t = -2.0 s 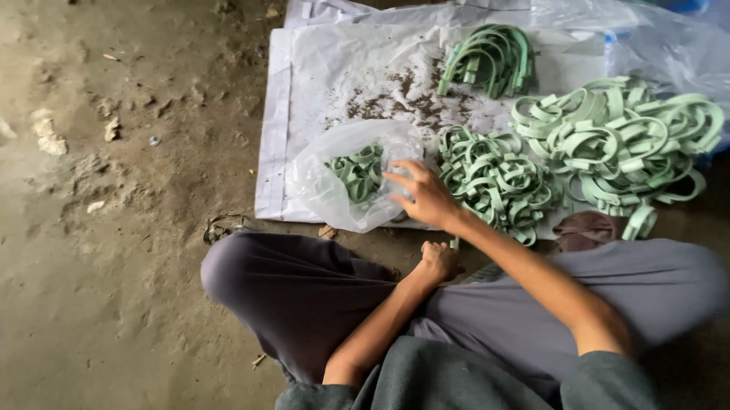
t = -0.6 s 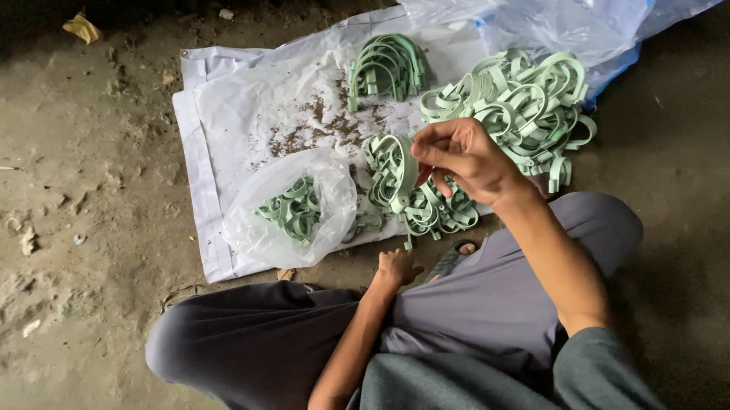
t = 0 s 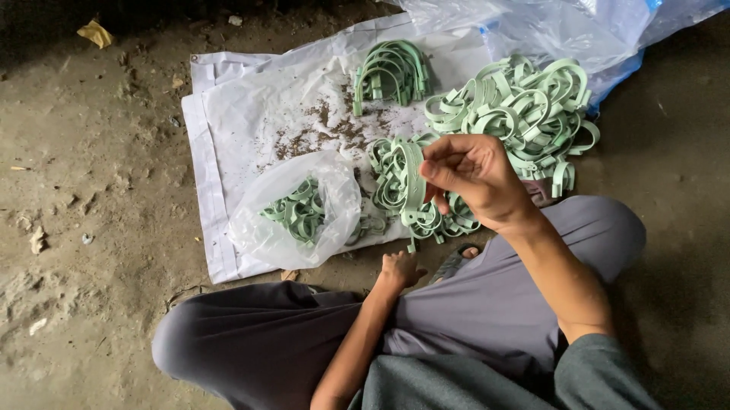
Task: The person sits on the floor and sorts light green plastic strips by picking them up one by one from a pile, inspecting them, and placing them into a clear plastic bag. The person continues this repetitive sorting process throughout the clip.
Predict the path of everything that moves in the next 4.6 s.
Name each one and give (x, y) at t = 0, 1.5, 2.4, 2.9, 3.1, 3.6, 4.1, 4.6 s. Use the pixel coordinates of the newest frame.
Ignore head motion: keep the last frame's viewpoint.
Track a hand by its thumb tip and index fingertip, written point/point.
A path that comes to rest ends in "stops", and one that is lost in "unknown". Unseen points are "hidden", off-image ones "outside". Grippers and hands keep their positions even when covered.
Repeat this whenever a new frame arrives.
light green curved plastic strip: hidden hidden (443, 156) (454, 127) (473, 168) (429, 174) (313, 184) hidden
right hand: (424, 170)/(418, 169) (435, 157)/(434, 148) (451, 155)/(451, 158) (468, 118)/(467, 110) (462, 139)/(463, 131) (435, 145)/(427, 138) (339, 189)/(343, 186) (421, 157)/(421, 147)

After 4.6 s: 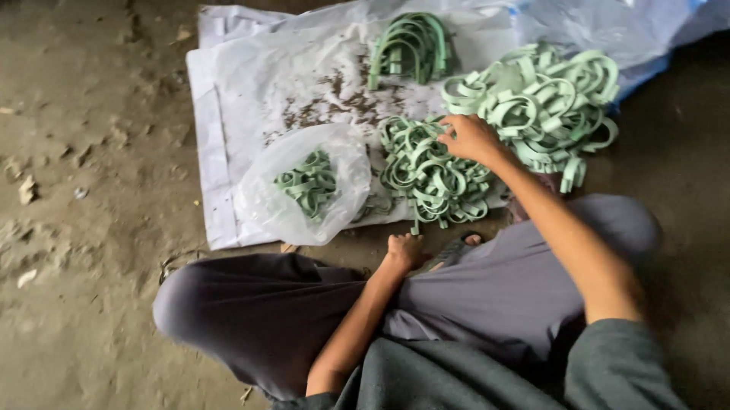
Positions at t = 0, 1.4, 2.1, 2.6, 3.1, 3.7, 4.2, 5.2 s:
light green curved plastic strip: hidden (432, 115) (470, 190) (378, 211) (363, 185) hidden hidden hidden
left hand: (433, 257)/(418, 242) (430, 256)/(416, 242) (428, 255)/(410, 250) (426, 257)/(411, 246) (427, 256)/(412, 244) (429, 255)/(416, 240) (434, 258)/(421, 243) (322, 238)/(316, 233)
right hand: (438, 136)/(440, 126) (456, 107)/(449, 99) (472, 128)/(442, 144) (424, 217)/(436, 206) (397, 192)/(398, 171) (360, 209)/(351, 188) (447, 164)/(445, 150) (439, 173)/(437, 166)

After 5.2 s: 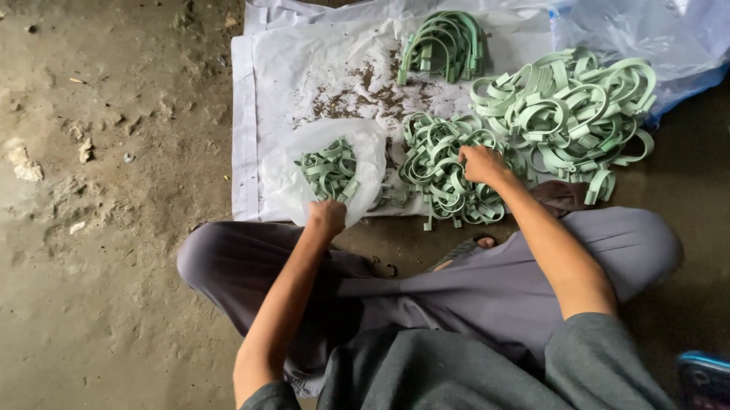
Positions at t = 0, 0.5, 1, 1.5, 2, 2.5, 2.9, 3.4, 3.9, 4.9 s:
light green curved plastic strip: hidden hidden hidden (443, 143) (411, 156) (416, 158) (415, 166) (414, 175) (430, 99) hidden
left hand: (343, 223)/(338, 218) (360, 218)/(356, 215) (343, 207)/(341, 208) (367, 200)/(361, 170) (410, 182)/(413, 179) (408, 190)/(420, 184) (403, 204)/(415, 173) (414, 217)/(409, 217) (422, 259)/(416, 242) (412, 260)/(407, 239)
right hand: (464, 170)/(464, 164) (450, 171)/(456, 163) (451, 160)/(454, 155) (448, 136)/(456, 125) (413, 141)/(422, 129) (427, 139)/(415, 123) (431, 134)/(421, 122) (432, 139)/(423, 128) (435, 119)/(441, 129) (460, 152)/(455, 139)

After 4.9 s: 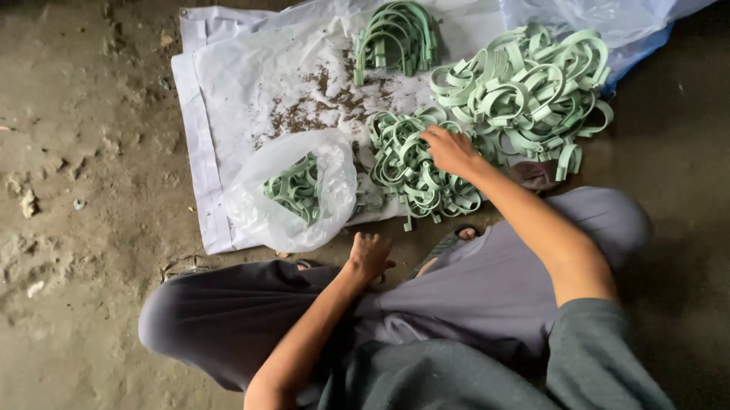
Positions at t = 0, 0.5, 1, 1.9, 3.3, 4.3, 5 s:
light green curved plastic strip: hidden hidden (396, 165) (391, 204) hidden hidden hidden
light green curved plastic strip: hidden hidden hidden hidden hidden (397, 117) (383, 190)
left hand: (395, 266)/(386, 244) (394, 261)/(382, 242) (396, 226)/(391, 196) (390, 237)/(388, 228) (409, 273)/(409, 255) (401, 239)/(393, 229) (396, 235)/(391, 227)
right hand: (426, 151)/(419, 137) (415, 144)/(412, 136) (393, 186)/(401, 175) (393, 193)/(398, 172) (411, 139)/(405, 131) (406, 133)/(406, 131) (389, 208)/(392, 204)

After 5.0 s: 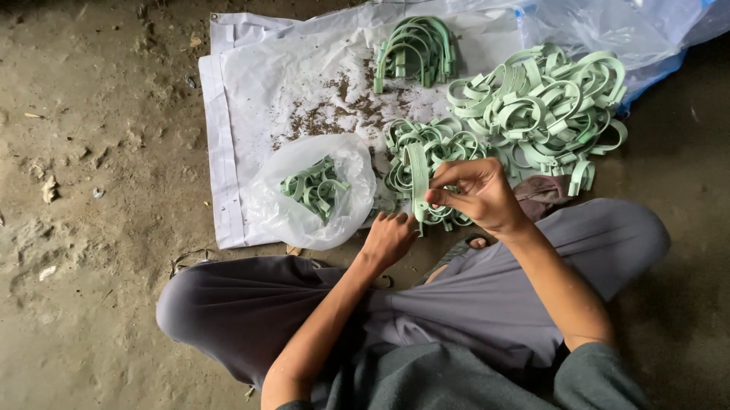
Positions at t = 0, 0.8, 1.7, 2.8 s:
light green curved plastic strip: (419, 179) (439, 251) (412, 211) hidden
left hand: (416, 234)/(411, 226) (433, 225)/(427, 224) (424, 252)/(426, 213) (363, 242)/(339, 222)
right hand: (424, 196)/(427, 192) (462, 218)/(466, 228) (412, 190)/(406, 179) (434, 144)/(435, 130)

